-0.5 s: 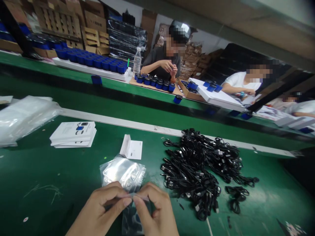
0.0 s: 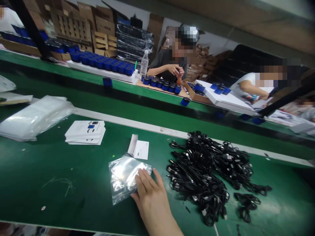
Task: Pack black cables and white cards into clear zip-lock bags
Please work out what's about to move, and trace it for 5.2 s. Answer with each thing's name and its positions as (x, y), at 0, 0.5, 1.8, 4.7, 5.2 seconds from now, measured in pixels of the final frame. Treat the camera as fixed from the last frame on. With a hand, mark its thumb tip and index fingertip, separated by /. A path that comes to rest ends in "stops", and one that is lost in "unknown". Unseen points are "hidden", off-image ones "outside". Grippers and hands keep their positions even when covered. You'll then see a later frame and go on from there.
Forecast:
clear zip-lock bag: (128, 177) (127, 179) (132, 201) (129, 175) (124, 178)
white printed card: hidden hidden hidden (136, 180) (124, 177)
right hand: (132, 189)/(133, 176) (140, 193)/(130, 190) (130, 207)/(137, 222) (143, 193)/(139, 198) (135, 193)/(134, 187)

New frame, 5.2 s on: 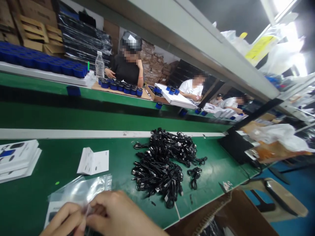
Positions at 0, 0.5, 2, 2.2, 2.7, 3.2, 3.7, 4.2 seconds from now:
clear zip-lock bag: (69, 208) (66, 206) (77, 217) (79, 231) outside outside outside (83, 229)
white printed card: (71, 207) (51, 211) (73, 228) (69, 234) outside outside hidden hidden
coiled black cable: (140, 146) hidden (77, 220) (76, 230) outside outside outside (89, 229)
right hand: (87, 220)/(86, 214) (125, 149)/(123, 145) (97, 210)/(82, 217) (98, 214)/(95, 223) outside (94, 232)/outside (103, 212)/(106, 223) (98, 213)/(99, 221)

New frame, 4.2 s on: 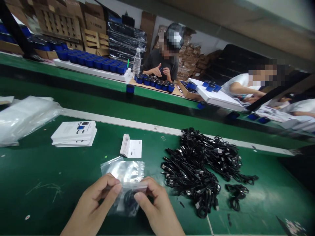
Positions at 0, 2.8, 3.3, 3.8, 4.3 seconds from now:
right hand: (137, 191)/(137, 198) (138, 175)/(141, 164) (141, 172)/(142, 165) (142, 169)/(141, 165) (143, 172)/(140, 181)

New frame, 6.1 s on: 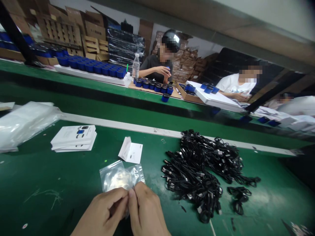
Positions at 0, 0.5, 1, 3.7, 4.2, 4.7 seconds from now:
clear zip-lock bag: (121, 185) (118, 183) (117, 184) hidden (110, 182) (111, 181)
white printed card: hidden hidden (128, 151) hidden (108, 181) (108, 176)
left hand: (128, 196)/(119, 216) (109, 195)/(104, 210) (112, 191)/(108, 205) unknown
right hand: (132, 192)/(130, 204) (134, 193)/(131, 200) (125, 140)/(132, 137) (164, 149)/(167, 144) (138, 188)/(143, 182) (132, 196)/(136, 197)

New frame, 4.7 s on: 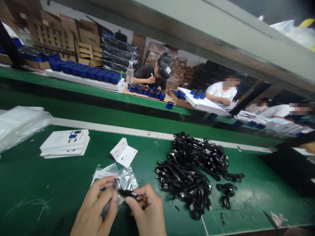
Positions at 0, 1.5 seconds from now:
clear zip-lock bag: (105, 186) (121, 194)
coiled black cable: (124, 193) (126, 207)
right hand: (127, 199)/(131, 199) (127, 205)/(128, 212)

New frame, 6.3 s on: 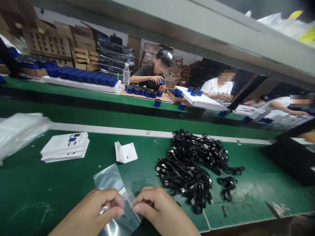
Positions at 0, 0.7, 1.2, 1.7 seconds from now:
clear zip-lock bag: (121, 215) (119, 193) (122, 191) (122, 198)
right hand: (134, 206)/(132, 212) (121, 212)/(129, 211) (117, 221)/(131, 216) (125, 210)/(128, 212)

